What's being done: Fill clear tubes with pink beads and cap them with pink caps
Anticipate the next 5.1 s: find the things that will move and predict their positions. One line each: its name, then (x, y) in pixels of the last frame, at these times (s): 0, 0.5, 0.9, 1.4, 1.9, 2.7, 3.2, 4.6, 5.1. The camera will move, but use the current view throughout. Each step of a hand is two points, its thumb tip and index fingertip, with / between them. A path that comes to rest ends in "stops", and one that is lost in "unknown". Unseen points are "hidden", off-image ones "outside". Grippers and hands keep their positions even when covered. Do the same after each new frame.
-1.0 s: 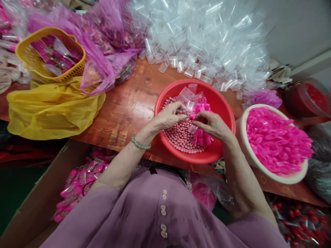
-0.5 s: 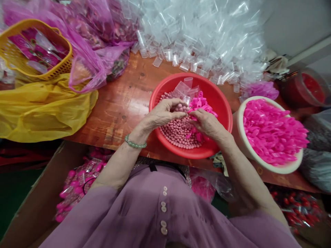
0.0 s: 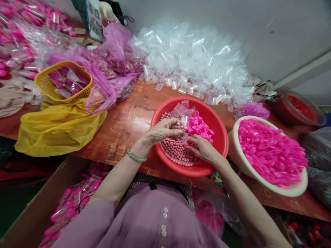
clear plastic tube: (177, 126) (183, 133) (182, 133) (179, 128) (182, 131) (181, 131) (182, 132) stops
pink cap: (187, 145) (197, 130) (208, 120) (189, 131) (192, 127) (187, 123) (188, 123) (184, 124) (183, 125)
left hand: (187, 135)/(184, 129) (191, 145)/(190, 135) (192, 139)/(188, 134) (192, 135)/(186, 131) (189, 135)/(188, 131) (191, 136)/(188, 136) (187, 143)/(192, 131) (189, 134)/(184, 135) (189, 132)/(183, 135)
right hand: (186, 145)/(187, 146) (196, 129)/(194, 131) (206, 117)/(201, 115) (192, 131)/(190, 128) (192, 127)/(189, 121) (188, 123)/(187, 120) (189, 123)/(189, 120) (185, 125)/(185, 122) (174, 139)/(180, 119)

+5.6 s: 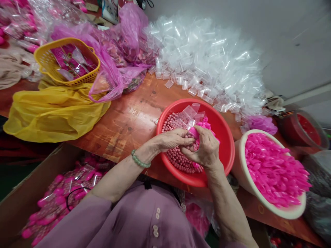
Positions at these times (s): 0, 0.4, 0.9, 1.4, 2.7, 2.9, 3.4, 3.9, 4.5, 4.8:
clear plastic tube: (190, 140) (190, 136) (188, 138) (185, 141) (72, 191) hidden hidden hidden hidden hidden
clear plastic tube: hidden hidden hidden hidden hidden hidden (178, 138) (181, 136) (185, 134) (183, 138)
left hand: (202, 143)/(193, 145) (192, 117)/(195, 131) (195, 123)/(200, 134) (192, 119)/(197, 135) (89, 181)/(81, 189) (105, 170)/(107, 172) (176, 117)/(180, 113) (179, 133)/(178, 135) (177, 135)/(177, 136) (176, 137)/(176, 138)
right hand: (182, 144)/(191, 125) (187, 138)/(200, 120) (180, 143)/(192, 121) (180, 143)/(188, 123) (173, 128)/(175, 124) (173, 128)/(174, 126) (176, 144)/(178, 144) (177, 148)/(174, 145) (178, 137)/(180, 135) (174, 149)/(174, 149)

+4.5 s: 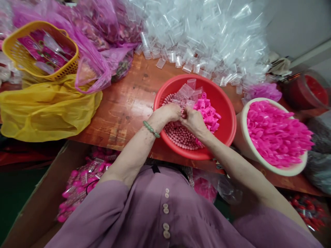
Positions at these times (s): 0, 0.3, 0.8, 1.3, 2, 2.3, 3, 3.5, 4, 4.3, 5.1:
clear plastic tube: (184, 114) (182, 118) (180, 126) (189, 118) (189, 112) (189, 110) (187, 108) (187, 107) stops
pink cap: hidden hidden hidden hidden hidden hidden hidden (201, 123) (190, 117) (202, 110) (195, 105)
left hand: (176, 116)/(177, 117) (176, 118)/(176, 120) (183, 119)/(184, 120) (191, 126)/(188, 124) (195, 126)/(190, 120) (194, 120)/(190, 115) (194, 119)/(190, 113) (193, 118)/(188, 113) (195, 113)/(189, 109) (196, 115)/(191, 110) (194, 114)/(192, 110)
right hand: (177, 118)/(179, 116) (175, 130)/(175, 130) (176, 130)/(182, 133) unknown

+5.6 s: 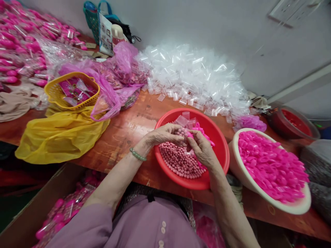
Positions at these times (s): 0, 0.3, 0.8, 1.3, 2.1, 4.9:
pink cap: (190, 135) (193, 132) (187, 131) (193, 127) (183, 126) hidden
left hand: (188, 141)/(187, 137) (188, 141)/(187, 139) (188, 140)/(185, 139) (187, 141)/(186, 135) (187, 136)/(185, 134) (95, 194)/(92, 197)
right hand: (187, 136)/(184, 133) (193, 130)/(190, 131) (190, 130)/(186, 128) (195, 125)/(192, 122) (184, 127)/(183, 122) (178, 146)/(181, 144)

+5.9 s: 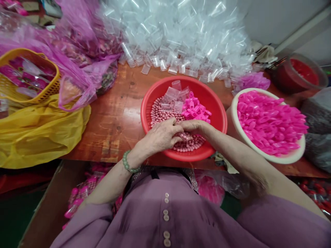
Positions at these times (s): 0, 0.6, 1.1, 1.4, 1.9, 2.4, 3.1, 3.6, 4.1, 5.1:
clear plastic tube: hidden (175, 120) (176, 117) (175, 120) (175, 120) (174, 117) (170, 115) (170, 112) (167, 111) (170, 114)
pink cap: hidden hidden hidden hidden hidden hidden hidden (190, 105) (177, 113) (175, 106)
left hand: (182, 137)/(182, 134) (179, 125)/(174, 122) (181, 125)/(176, 117) (182, 128)/(180, 119) (182, 127)/(178, 121) (182, 124)/(176, 118) (179, 121)/(176, 114) (179, 117)/(174, 114) (178, 113)/(174, 111) (178, 117)/(179, 116)

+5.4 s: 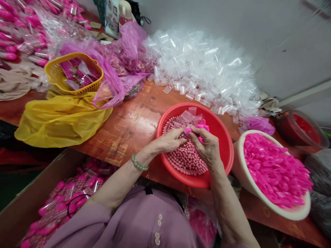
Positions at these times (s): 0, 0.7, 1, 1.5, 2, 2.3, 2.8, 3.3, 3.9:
clear plastic tube: (184, 136) (185, 138) (186, 140) (187, 138) (182, 141) (180, 140) (106, 177) (88, 189) hidden
pink cap: (188, 131) (188, 130) (189, 131) (189, 129) (185, 133) (183, 131) (116, 168) hidden hidden
left hand: (188, 140)/(190, 139) (194, 140)/(189, 140) (197, 143)/(191, 142) (195, 138)/(194, 137) (187, 126)/(190, 131) (184, 123)/(185, 131) (120, 161)/(124, 160) (96, 184)/(95, 187) (170, 135)/(174, 134)
right hand: (189, 134)/(188, 131) (180, 142)/(188, 122) (183, 142)/(189, 124) (180, 142)/(190, 120) (178, 141)/(183, 128) (175, 140)/(179, 128) (195, 133)/(194, 132) (186, 132)/(189, 123) (178, 149)/(173, 140)

